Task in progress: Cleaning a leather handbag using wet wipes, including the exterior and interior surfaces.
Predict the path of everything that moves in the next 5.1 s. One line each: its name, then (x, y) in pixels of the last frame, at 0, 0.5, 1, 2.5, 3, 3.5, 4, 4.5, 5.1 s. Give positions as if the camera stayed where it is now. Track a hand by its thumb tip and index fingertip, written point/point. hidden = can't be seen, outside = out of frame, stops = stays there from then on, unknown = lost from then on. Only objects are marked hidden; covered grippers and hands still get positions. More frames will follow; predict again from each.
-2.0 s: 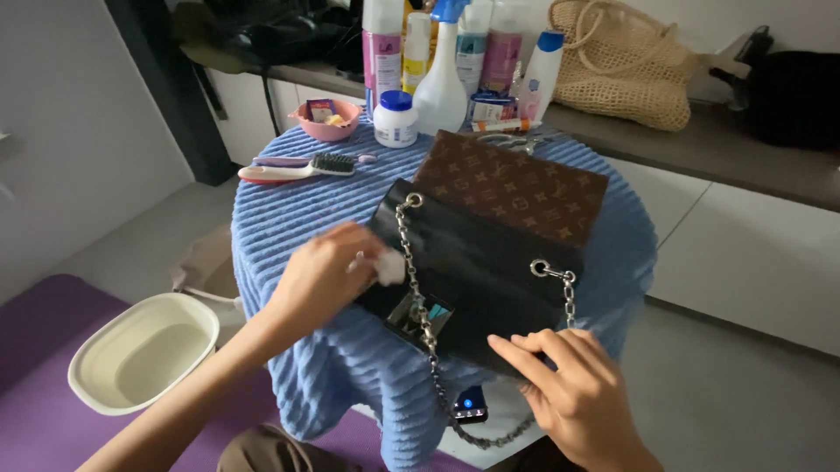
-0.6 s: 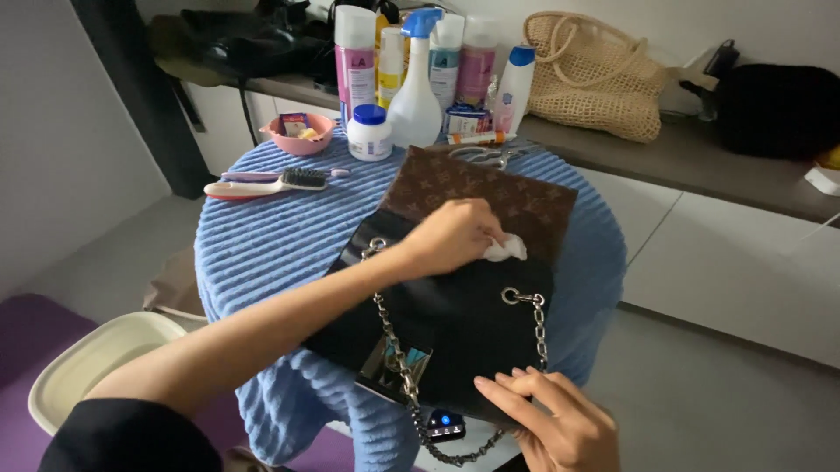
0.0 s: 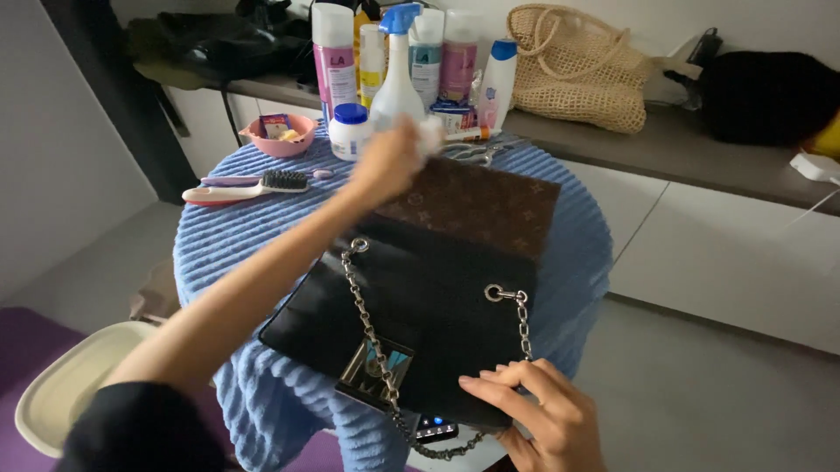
white wet wipe: (429, 135) (486, 160) (547, 186) (385, 217) (326, 219) (199, 246) (37, 334) (106, 429) (63, 467)
left hand: (417, 151)/(418, 138) (466, 169)/(463, 171) (529, 194)/(550, 174) (369, 230)/(393, 223) (315, 193)/(328, 204) (101, 231)/(157, 218) outside (30, 410)/(61, 413) (14, 462)/(52, 451)
right hand: (521, 413)/(464, 381) (515, 406)/(463, 382) (513, 300)/(481, 296) (591, 199)/(567, 200) (304, 193)/(316, 191) (190, 225)/(210, 220) (89, 304)/(76, 304) (18, 388)/(103, 385) (91, 432)/(87, 434)

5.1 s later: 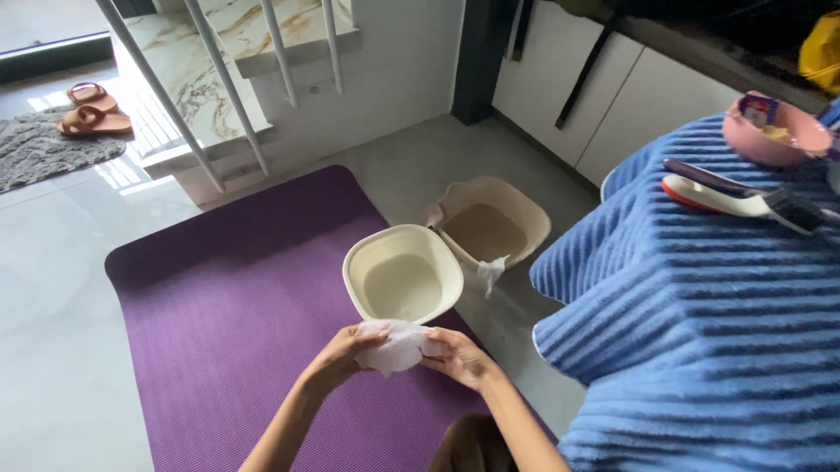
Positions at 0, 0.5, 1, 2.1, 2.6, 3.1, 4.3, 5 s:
white wet wipe: (392, 345) (359, 303) (362, 304) (359, 310) stops
left hand: (387, 334)/(395, 330) (348, 287)/(350, 285) (341, 284)/(339, 262) (341, 248)/(344, 250) (668, 352)/(686, 282) outside unknown
right hand: (426, 335)/(418, 331) (376, 315)/(379, 313) (379, 318)/(382, 311) (421, 301)/(407, 319) (622, 260)/(552, 247) unknown

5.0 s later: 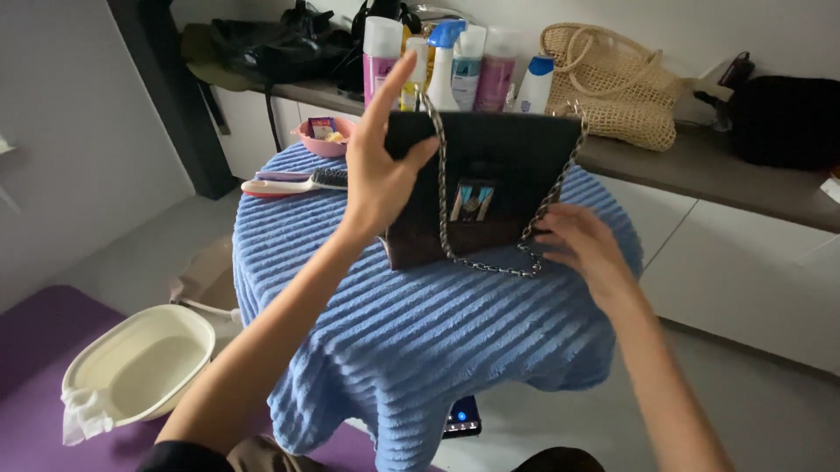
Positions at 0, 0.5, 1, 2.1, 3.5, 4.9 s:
brown and black leather handbag with chain strap: (479, 187) (484, 196) (487, 185) (492, 231) (494, 210) (462, 294)
left hand: (432, 145)/(408, 58) (422, 169)/(357, 115) (459, 183)/(426, 176) (435, 170)/(431, 176) (403, 147)/(406, 156) (366, 216)/(402, 181)
right hand: (547, 218)/(545, 210) (514, 212)/(556, 200) (498, 177)/(519, 159) (597, 211)/(576, 218) (605, 205)/(582, 204) (412, 198)/(410, 182)

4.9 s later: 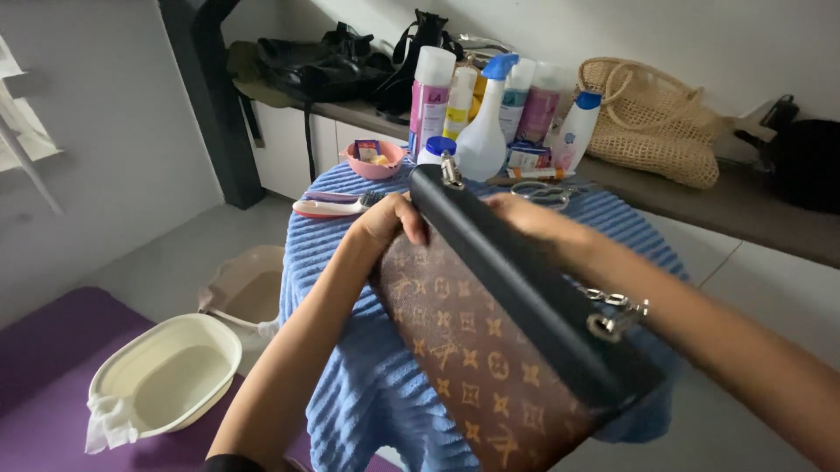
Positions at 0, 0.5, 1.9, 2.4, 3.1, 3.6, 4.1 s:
brown and black leather handbag with chain strap: (505, 328) (547, 340) (558, 278) (567, 294) (594, 235) (592, 239) (603, 238)
left hand: (419, 245)/(454, 212) (470, 216)/(467, 228) (548, 224)/(521, 192) (551, 232)/(538, 250) (588, 194)/(586, 200) (572, 212)/(587, 202) (568, 337)/(562, 323)
right hand: (466, 229)/(461, 213) (606, 226)/(593, 232) (636, 317)/(647, 362) (655, 341)/(652, 389) (631, 290)/(636, 326) (633, 315)/(607, 304) (635, 318)/(620, 277)

